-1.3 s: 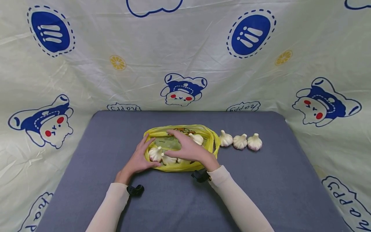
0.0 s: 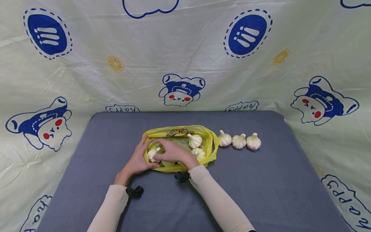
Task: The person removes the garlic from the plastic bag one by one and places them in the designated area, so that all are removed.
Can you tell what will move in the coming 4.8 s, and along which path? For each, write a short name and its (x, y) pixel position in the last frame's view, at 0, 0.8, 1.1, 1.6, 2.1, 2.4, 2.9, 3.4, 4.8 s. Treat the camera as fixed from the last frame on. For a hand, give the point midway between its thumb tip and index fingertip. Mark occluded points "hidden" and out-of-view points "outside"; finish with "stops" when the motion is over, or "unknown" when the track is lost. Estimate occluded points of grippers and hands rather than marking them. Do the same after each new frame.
white garlic bulb: (154, 155) (153, 155) (153, 154) (153, 156) (153, 153) (156, 147) (167, 139) (187, 132) (251, 138)
right hand: (160, 148) (158, 150) (158, 153) (158, 155) (158, 150) (162, 145) (173, 137) (194, 130) (259, 136)

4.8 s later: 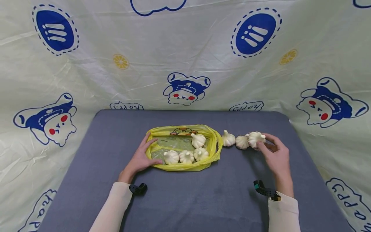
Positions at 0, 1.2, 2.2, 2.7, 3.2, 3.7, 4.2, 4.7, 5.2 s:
white garlic bulb: (256, 139) (276, 148) (273, 143) stops
right hand: (264, 137) (285, 145) (283, 141) (283, 142) (282, 142) (284, 140) (284, 132) (258, 127) (228, 129)

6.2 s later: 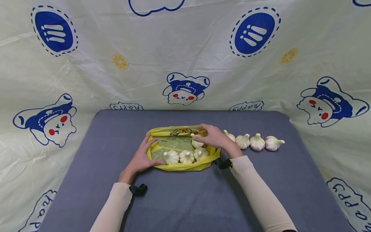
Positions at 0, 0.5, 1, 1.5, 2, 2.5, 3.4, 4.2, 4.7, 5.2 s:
white garlic bulb: (198, 141) (198, 140) (198, 141) (198, 137) (207, 137) (222, 141) (228, 153) stops
right hand: (200, 133) (200, 135) (201, 135) (204, 130) (215, 131) (230, 135) (237, 147) stops

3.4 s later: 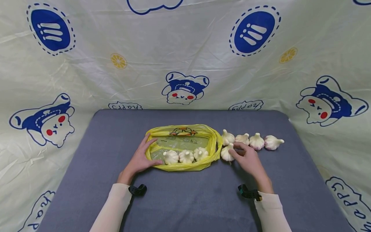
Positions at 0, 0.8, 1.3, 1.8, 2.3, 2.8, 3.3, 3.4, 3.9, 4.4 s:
right hand: (236, 146) (234, 145) (233, 146) (234, 147) (237, 142) (221, 135) (192, 141) (187, 143) (173, 147) (172, 150)

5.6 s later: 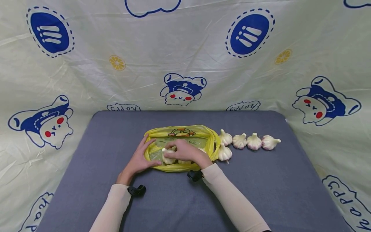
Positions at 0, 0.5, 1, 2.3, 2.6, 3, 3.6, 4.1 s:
white garlic bulb: (169, 156) (172, 149) (190, 146) (242, 151) (243, 153) (240, 155) stops
right hand: (171, 151) (177, 143) (196, 141) (251, 145) (251, 148) (249, 149) stops

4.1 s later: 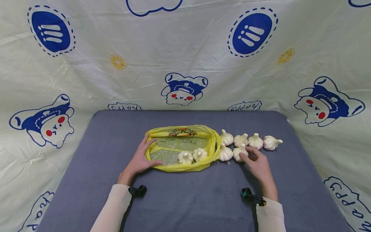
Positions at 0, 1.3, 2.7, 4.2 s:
right hand: (248, 149) (235, 138) (187, 153) (190, 149)

